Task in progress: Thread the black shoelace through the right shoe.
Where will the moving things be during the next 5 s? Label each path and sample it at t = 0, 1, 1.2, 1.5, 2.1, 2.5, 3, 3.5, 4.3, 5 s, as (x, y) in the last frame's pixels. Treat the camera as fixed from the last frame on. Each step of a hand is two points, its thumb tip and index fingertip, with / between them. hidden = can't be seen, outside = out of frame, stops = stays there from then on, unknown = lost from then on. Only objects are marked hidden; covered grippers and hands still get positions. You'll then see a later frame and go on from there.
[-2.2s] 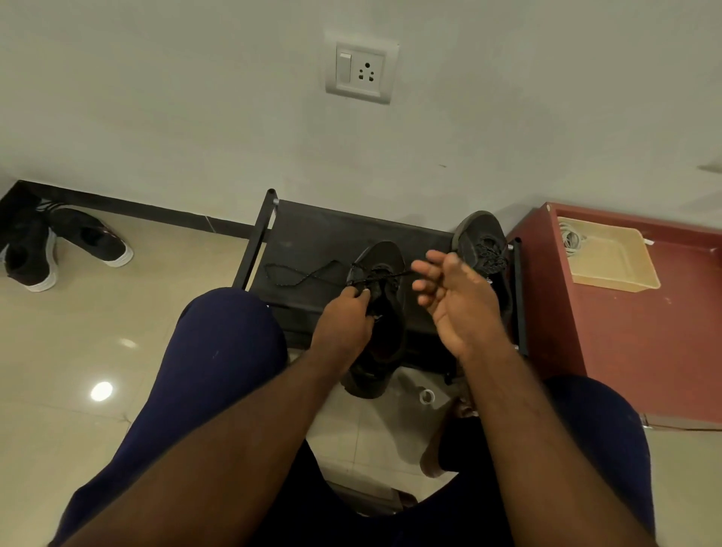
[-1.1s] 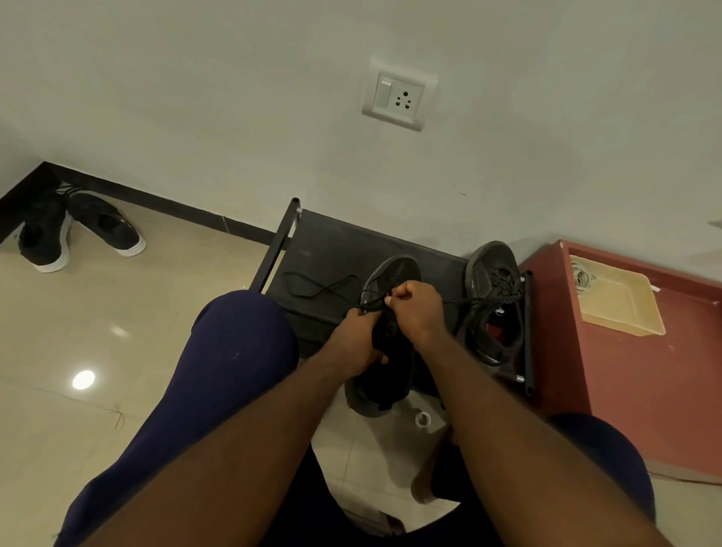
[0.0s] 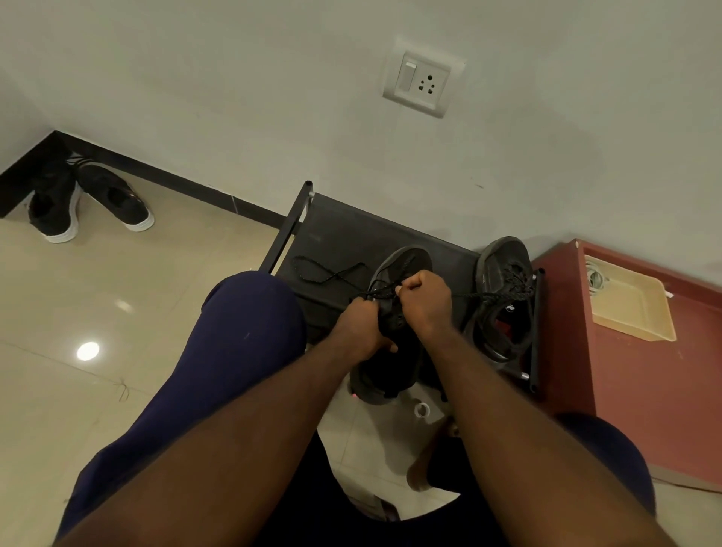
black shoelace: (381, 290) (379, 291) (382, 292) (381, 293) (391, 288) (404, 292) (378, 291) (409, 300) (409, 290) (399, 288)
left hand: (397, 348)/(382, 314) (398, 344)/(385, 315) (397, 341)/(388, 317) (396, 347)/(391, 322) (397, 341)/(382, 307) (400, 343)/(390, 299) (400, 349)/(392, 308) (397, 343)/(388, 290) (393, 318)/(385, 297) (376, 290)/(368, 293)
right hand: (399, 289)/(403, 291) (394, 294)/(406, 295) (393, 302)/(404, 302) (389, 308)/(403, 311) (421, 284)/(427, 290) (428, 325)/(432, 327) (410, 286)/(408, 306) (407, 351)/(429, 355) (401, 319)/(410, 354) (413, 321)/(425, 314)

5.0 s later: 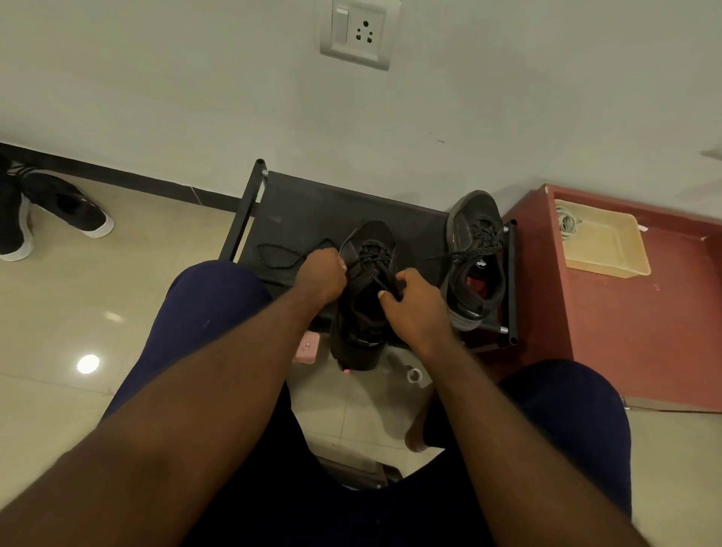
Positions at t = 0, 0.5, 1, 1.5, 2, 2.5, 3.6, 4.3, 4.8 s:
black sneaker: (363, 295) (365, 295) (367, 297) (367, 297) (367, 297) (374, 285) (375, 294) stops
black shoelace: (367, 259) (364, 251) (362, 228) (383, 261) (391, 245) (379, 259) (380, 268) (377, 265) (373, 267)
left hand: (342, 265)/(335, 269) (354, 229)/(368, 225) (316, 210)/(322, 206) (387, 252)/(385, 261) (386, 235)/(359, 200) (389, 305)/(380, 274) (381, 319)/(386, 288) (382, 313)/(387, 288) (384, 308)/(386, 285)
right hand: (380, 291)/(393, 282) (381, 276)/(388, 268) (410, 234)/(403, 225) (393, 254)/(383, 250) (429, 270)/(424, 257) (419, 282)/(412, 277) (405, 283)/(412, 272) (390, 277)/(398, 284) (400, 276)/(402, 269)

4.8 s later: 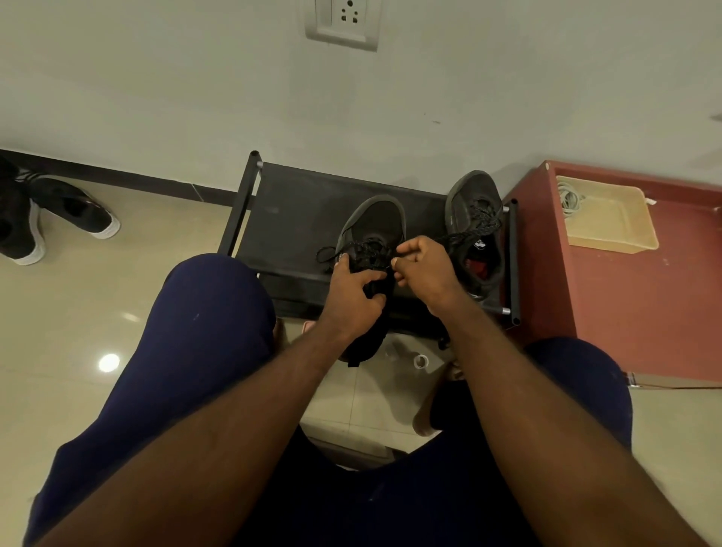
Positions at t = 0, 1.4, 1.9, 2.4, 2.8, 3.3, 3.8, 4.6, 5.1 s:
left hand: (381, 293)/(383, 270) (385, 296)/(372, 270) (389, 293)/(373, 264) (390, 290)/(371, 263) (389, 288)/(361, 253) (389, 284)/(346, 248) (388, 285)/(365, 272) (363, 266)/(357, 270) (343, 261)/(351, 263)
right hand: (397, 260)/(399, 254) (388, 262)/(394, 275) (391, 283)/(395, 294) (402, 264)/(404, 277) (394, 261)/(396, 273) (391, 291)/(399, 308) (427, 240)/(437, 270) (384, 264)/(391, 265) (399, 260)/(397, 266)

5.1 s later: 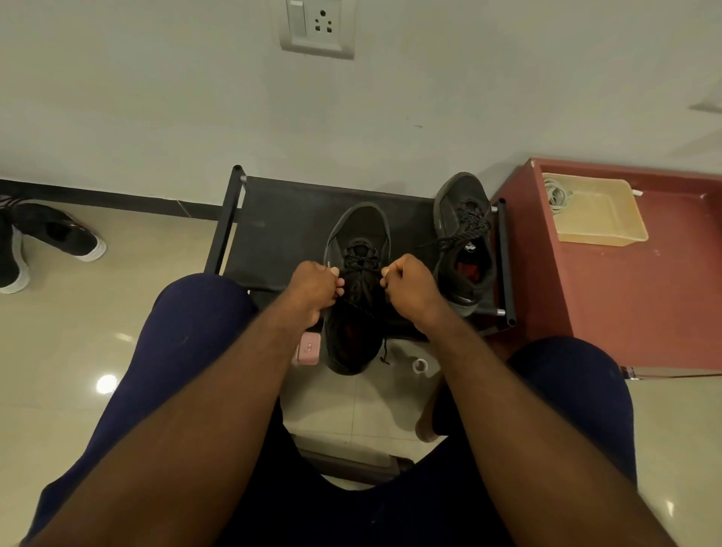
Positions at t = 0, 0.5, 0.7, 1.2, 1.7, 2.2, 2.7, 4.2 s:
black shoelace: (360, 266) (361, 266) (359, 265) (358, 257) (350, 255) (354, 244) (362, 251) (353, 262)
left hand: (332, 273)/(341, 274) (345, 270)/(339, 280) (338, 269)/(344, 273) (328, 226)/(333, 220) (242, 225)/(245, 205) (364, 252)/(368, 251) (351, 234)/(367, 269) (345, 312)/(343, 288)
right hand: (389, 268)/(388, 275) (376, 272)/(379, 282) (387, 271)/(377, 274) (390, 272)/(376, 261) (391, 230)/(396, 233) (359, 241)/(361, 233) (376, 258)/(360, 257) (371, 319)/(371, 296)

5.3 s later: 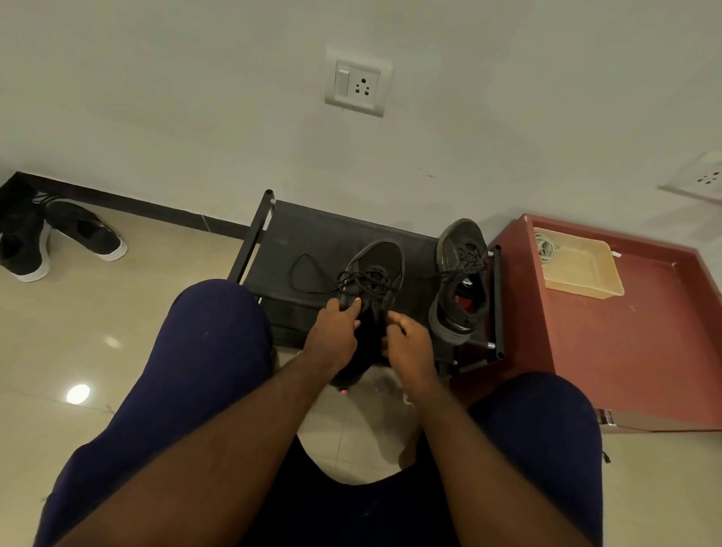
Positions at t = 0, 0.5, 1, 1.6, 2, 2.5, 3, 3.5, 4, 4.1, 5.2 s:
black shoelace: (364, 281) (358, 277) (349, 286) (360, 281) (370, 281) (366, 281) (363, 280) (365, 280) (366, 286) (362, 287) (367, 283)
left hand: (354, 320)/(354, 295) (354, 317)/(354, 303) (352, 327)/(347, 324) (355, 318)/(349, 290) (353, 324)/(357, 285) (353, 314)/(361, 291) stops
right hand: (391, 329)/(384, 317) (378, 278)/(384, 264) (368, 301)/(363, 287) (370, 313)/(358, 290) (374, 339)/(367, 326) (368, 320)/(368, 310) (368, 307)/(368, 312) (372, 321)/(375, 314) (385, 309)/(377, 318) (398, 302)/(394, 315) (405, 275)/(406, 307)

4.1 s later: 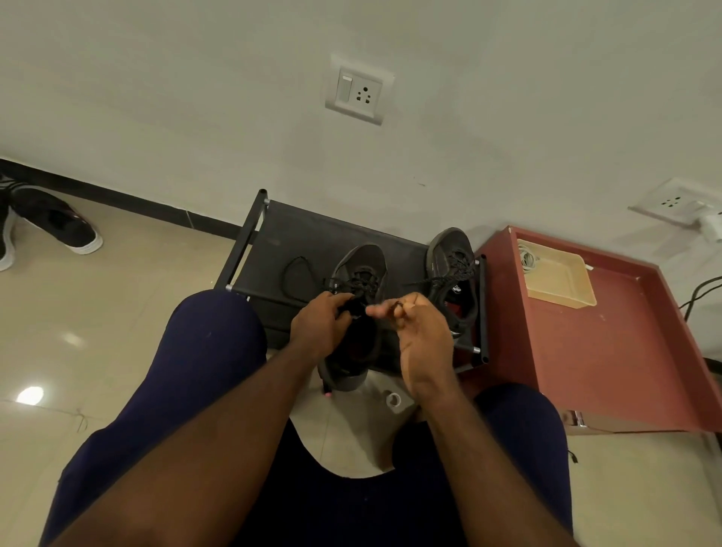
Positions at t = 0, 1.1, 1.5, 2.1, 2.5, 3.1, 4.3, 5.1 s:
black shoelace: (363, 290) (367, 287) (366, 294) (364, 288) (367, 288) (370, 288) (365, 286) (375, 250)
left hand: (348, 309)/(352, 291) (348, 310)/(352, 293) (347, 308)/(352, 291) (349, 305)/(350, 296) (352, 302)/(351, 305) (354, 306)/(355, 295) (349, 300)/(339, 306) (349, 229)/(354, 225)
right hand: (401, 305)/(397, 317) (405, 280)/(406, 310) (366, 340)/(382, 349) (357, 312)/(357, 336) (362, 309)/(362, 333) (407, 305)/(397, 324) (383, 307)/(385, 318) (400, 263)/(389, 276)

